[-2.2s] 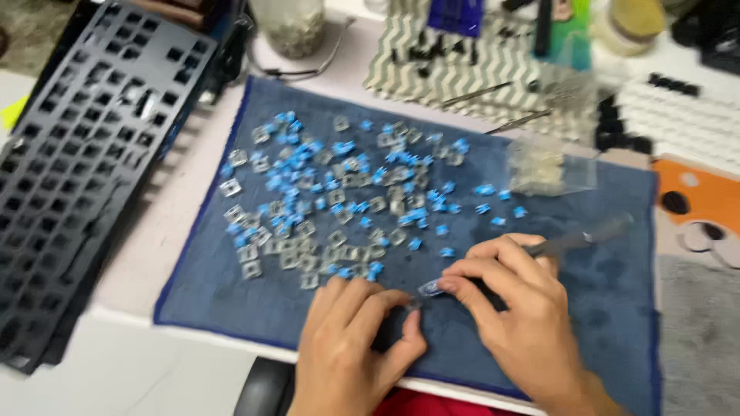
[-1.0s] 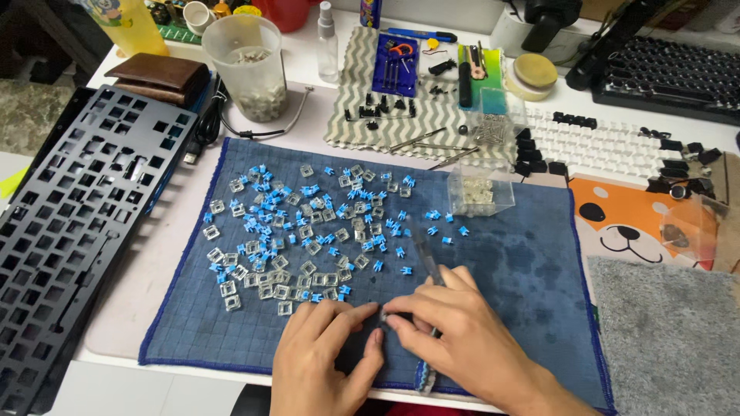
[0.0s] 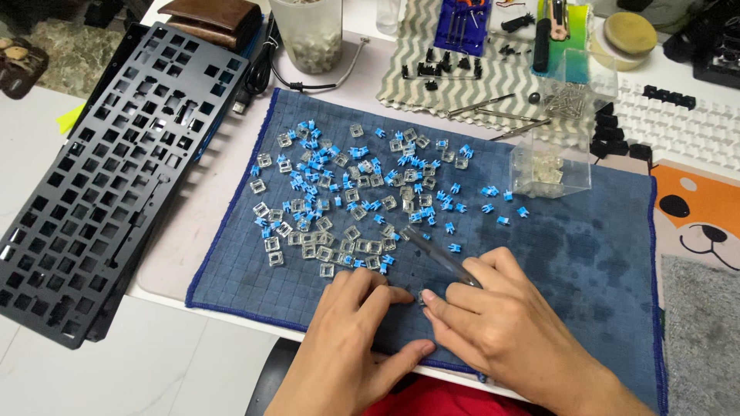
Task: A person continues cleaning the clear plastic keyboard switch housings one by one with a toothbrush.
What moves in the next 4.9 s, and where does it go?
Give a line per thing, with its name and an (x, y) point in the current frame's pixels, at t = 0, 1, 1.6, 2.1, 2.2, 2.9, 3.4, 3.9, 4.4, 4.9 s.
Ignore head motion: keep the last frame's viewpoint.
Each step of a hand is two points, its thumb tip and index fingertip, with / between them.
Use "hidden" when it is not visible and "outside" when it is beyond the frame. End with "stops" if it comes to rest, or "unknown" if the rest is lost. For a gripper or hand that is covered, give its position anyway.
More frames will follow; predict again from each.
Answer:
clear and blue toothbrush: (472, 291) (504, 250) (663, 171) (614, 242) (606, 259) (559, 261) (520, 273) (522, 267) stops
clear switch housing: (422, 299) (450, 246) hidden hidden hidden hidden hidden hidden hidden hidden
clear switch housing: hidden hidden hidden (373, 259) (371, 260) (431, 300) stops
left hand: (433, 345)/(413, 297) (387, 304)/(375, 311) (396, 283)/(387, 253) (399, 255)/(376, 243) (399, 253)/(381, 243) (440, 320)/(426, 292) (437, 314)/(423, 295) stops
right hand: (424, 311)/(429, 303) (455, 250)/(452, 248) (586, 153)/(593, 145) (554, 290)/(547, 275) (547, 309)/(543, 291) (502, 295)/(508, 293) (461, 292)/(454, 283) stops

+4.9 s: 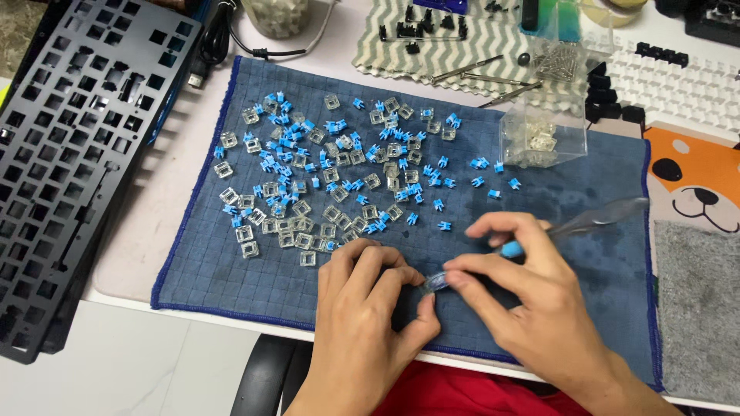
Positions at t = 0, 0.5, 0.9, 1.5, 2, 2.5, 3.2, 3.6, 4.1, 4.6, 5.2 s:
clear and blue toothbrush: (526, 245) (521, 243) (517, 243) (508, 249) (568, 233) (554, 244) (541, 241) (589, 234) (588, 238) (585, 246) (584, 249)
clear switch housing: (427, 287) (426, 287) (422, 288) (420, 290) (429, 284) (448, 284) (437, 284) (411, 267) hidden hidden hidden
left hand: (432, 299)/(416, 280) (431, 299)/(416, 279) (429, 297)/(414, 279) (431, 298)/(415, 277) (432, 291)/(421, 279) (442, 303)/(438, 285) (439, 304)/(363, 214) (403, 281)/(407, 246) (405, 255)/(394, 257) (406, 264)/(406, 248) (576, 112)/(569, 103)
right hand: (454, 274)/(450, 266) (448, 275)/(450, 266) (446, 275)/(443, 265) (443, 277)/(441, 268) (492, 257)/(487, 251) (489, 275)/(480, 264) (471, 271)/(465, 260) (507, 247)/(506, 239) (509, 249)/(507, 243) (512, 266)/(512, 256) (517, 268)/(511, 267)

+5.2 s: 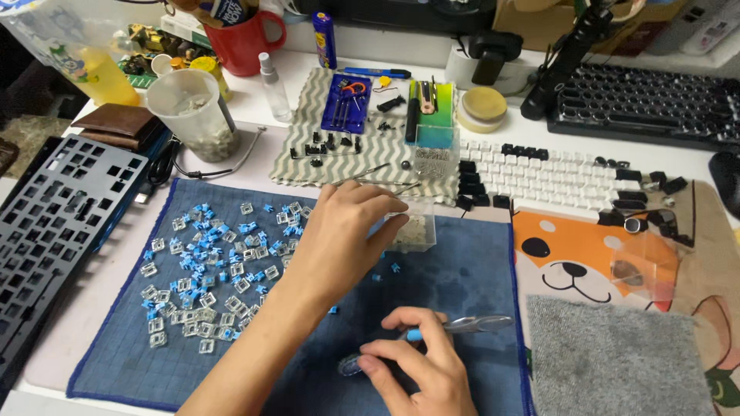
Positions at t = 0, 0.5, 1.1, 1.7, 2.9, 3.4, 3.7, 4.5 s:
clear and blue toothbrush: (424, 333) (458, 362) (449, 346) (442, 347) (443, 341) (445, 341) (483, 321) (498, 326)
clear switch housing: hidden hidden hidden hidden hidden hidden (366, 323) (323, 359)
bunch of blue switch stems: (386, 270) (378, 261) (361, 244) (347, 232) hidden hidden (343, 251) (343, 251)
left hand: (406, 220)/(403, 212) (417, 330)/(431, 302) (351, 299)/(350, 262) (373, 288)/(356, 256) (336, 230)/(315, 237) (338, 231)/(319, 207) (370, 333)/(362, 305) (323, 364)/(332, 336)
right hand: (365, 353)/(366, 351) (375, 381)/(376, 380) (379, 366)/(379, 366) (377, 364)/(377, 361) (379, 356)/(376, 354) (382, 356)/(377, 355) (427, 340)/(421, 332) (454, 339)/(450, 329)

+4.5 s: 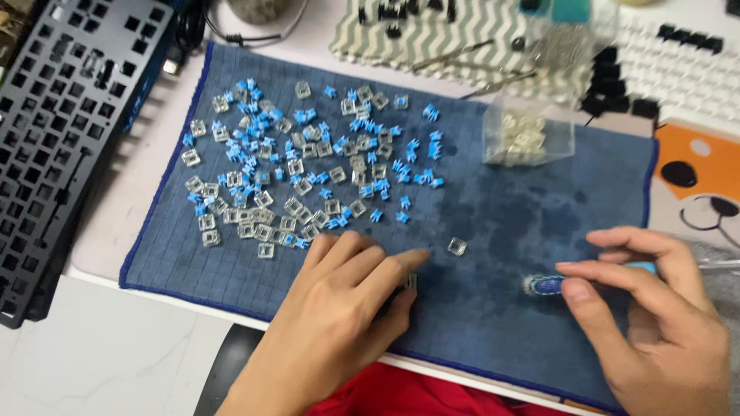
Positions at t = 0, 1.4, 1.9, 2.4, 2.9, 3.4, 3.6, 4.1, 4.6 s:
clear and blue toothbrush: (647, 269) (511, 258) (511, 257) (525, 261) (509, 260) (523, 256) (543, 264) (525, 259) (516, 264)
clear switch housing: (410, 282) (401, 294) stops
left hand: (409, 286)/(424, 257) (405, 296)/(390, 287) (406, 296)/(389, 286) (406, 297)/(392, 286) (405, 298)/(391, 287) (405, 296)/(393, 286) (405, 303)/(402, 287) stops
right hand: (573, 276)/(566, 263) (431, 276)/(434, 278) (434, 273)/(438, 276) (448, 272)/(452, 274) (434, 275)/(435, 275) (446, 273)/(450, 271) (461, 272)/(465, 273) (432, 277)/(435, 277) (423, 279)/(422, 279)

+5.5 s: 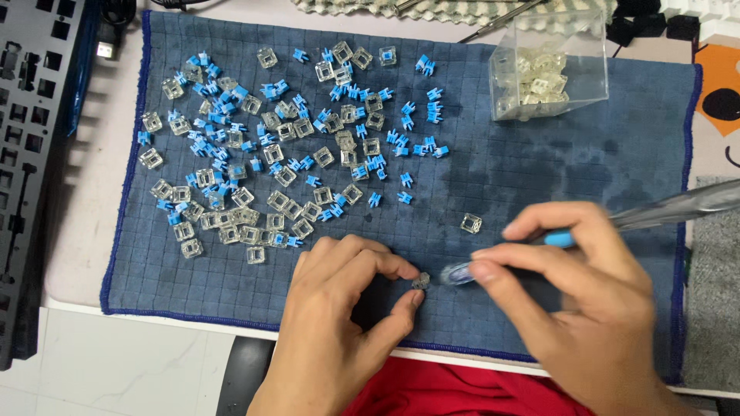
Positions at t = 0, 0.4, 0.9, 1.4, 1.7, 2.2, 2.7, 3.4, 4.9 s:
clear and blue toothbrush: (584, 232) (539, 237) (542, 236) (620, 231) (622, 228) (537, 242) (538, 228) (554, 256) (713, 237)
left hand: (420, 296)/(415, 283) (423, 305)/(417, 272) (426, 298)/(417, 282) (412, 291)/(422, 269) (422, 305)/(418, 293) (413, 301)/(389, 260) (411, 303)/(392, 273) (422, 297)/(413, 273) (470, 279)/(509, 242)
right hand: (479, 259)/(482, 252) (441, 272)/(442, 267) (443, 277)/(443, 268) (526, 242)/(529, 238) (527, 239)/(529, 237) (433, 268)/(441, 262) (444, 260)/(441, 253) (439, 286)/(448, 281) (578, 249)/(587, 230)

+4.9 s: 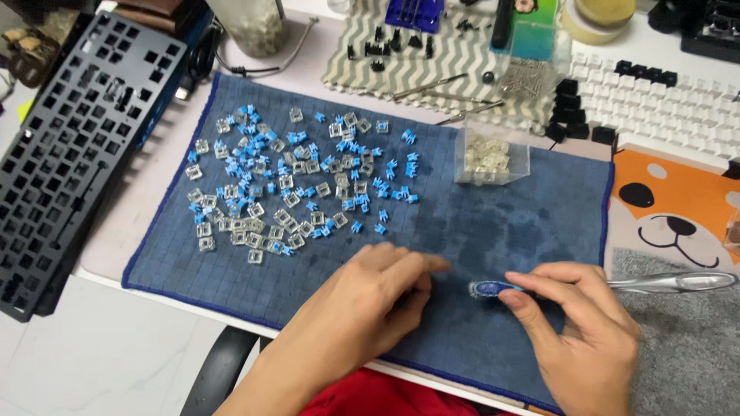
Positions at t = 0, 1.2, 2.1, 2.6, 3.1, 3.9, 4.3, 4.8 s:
clear and blue toothbrush: (595, 285) (548, 288) (547, 281) (533, 276) (575, 280) (585, 278) (527, 284) (544, 281)
left hand: (418, 297)/(448, 270) (429, 308)/(416, 295) (430, 308)/(418, 297) (431, 308)/(420, 296) (430, 307)/(421, 297) (434, 290)/(422, 287) (427, 307)/(424, 245) (426, 307)/(421, 256)
right hand: (505, 287)/(513, 273) (463, 287)/(473, 288) (465, 284)/(475, 285) (452, 295)/(460, 289) (497, 281)/(506, 279) (501, 277)/(509, 275) (447, 301)/(449, 293) (465, 291)/(469, 289)

